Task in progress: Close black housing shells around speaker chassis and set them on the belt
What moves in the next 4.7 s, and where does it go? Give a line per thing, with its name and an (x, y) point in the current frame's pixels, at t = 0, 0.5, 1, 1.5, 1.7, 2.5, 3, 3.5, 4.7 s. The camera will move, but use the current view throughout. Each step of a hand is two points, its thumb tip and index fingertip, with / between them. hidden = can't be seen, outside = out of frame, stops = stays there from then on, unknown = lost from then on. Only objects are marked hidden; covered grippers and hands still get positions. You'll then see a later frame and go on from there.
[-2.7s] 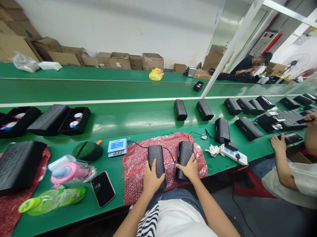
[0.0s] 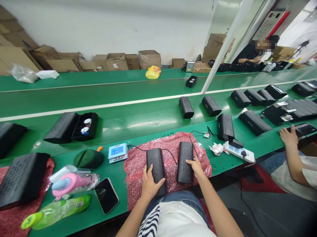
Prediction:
black speaker housing: (156, 171) (147, 174) (150, 178) stops
black speaker housing: (185, 163) (170, 165) (167, 173) (167, 173) (166, 173) (166, 173) (167, 173) (167, 172) hidden
left hand: (161, 177)/(151, 166) (150, 175)/(139, 168) (152, 179)/(141, 172) stops
right hand: (188, 160)/(191, 152) (165, 168)/(173, 150) (164, 174)/(169, 156) (169, 173)/(170, 157) stops

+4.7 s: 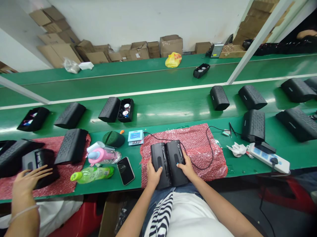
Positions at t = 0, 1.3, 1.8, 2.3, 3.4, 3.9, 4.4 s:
black speaker housing: (160, 165) hidden hidden (156, 153) hidden hidden (158, 153)
black speaker housing: hidden hidden hidden (172, 149) hidden hidden (176, 160)
open speaker chassis with two drivers: (126, 110) (126, 110) (126, 110) (126, 110) (160, 110) (206, 149) (208, 149)

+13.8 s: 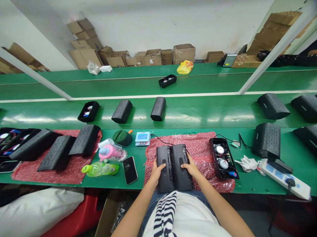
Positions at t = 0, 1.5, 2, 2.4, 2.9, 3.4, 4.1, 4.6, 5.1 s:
left hand: (164, 164)/(158, 157) (165, 170)/(158, 157) (165, 170)/(159, 157) (165, 170)/(159, 157) (165, 170)/(159, 157) (165, 170)/(159, 157) (164, 170)/(159, 157) (165, 170)/(159, 157) (167, 170)/(159, 158)
right hand: (183, 166)/(184, 151) (184, 168)/(185, 152) (184, 168)/(184, 152) (184, 168)/(184, 152) (184, 168)/(183, 152) (184, 168)/(184, 152) (184, 168)/(184, 152) (184, 168)/(183, 152) (178, 170)/(187, 153)

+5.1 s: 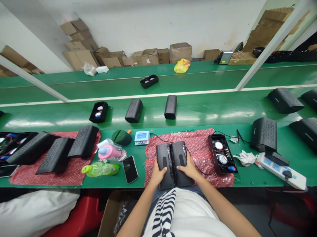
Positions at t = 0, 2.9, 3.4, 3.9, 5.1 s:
black speaker housing: (165, 166) hidden hidden (175, 155) (172, 169)
black speaker housing: (182, 164) (198, 102) (196, 103) (202, 104) (202, 104)
right hand: (178, 167)/(187, 150) (199, 103)/(197, 105) (198, 109)/(200, 107) (181, 170)/(178, 156) (192, 172)/(177, 175)

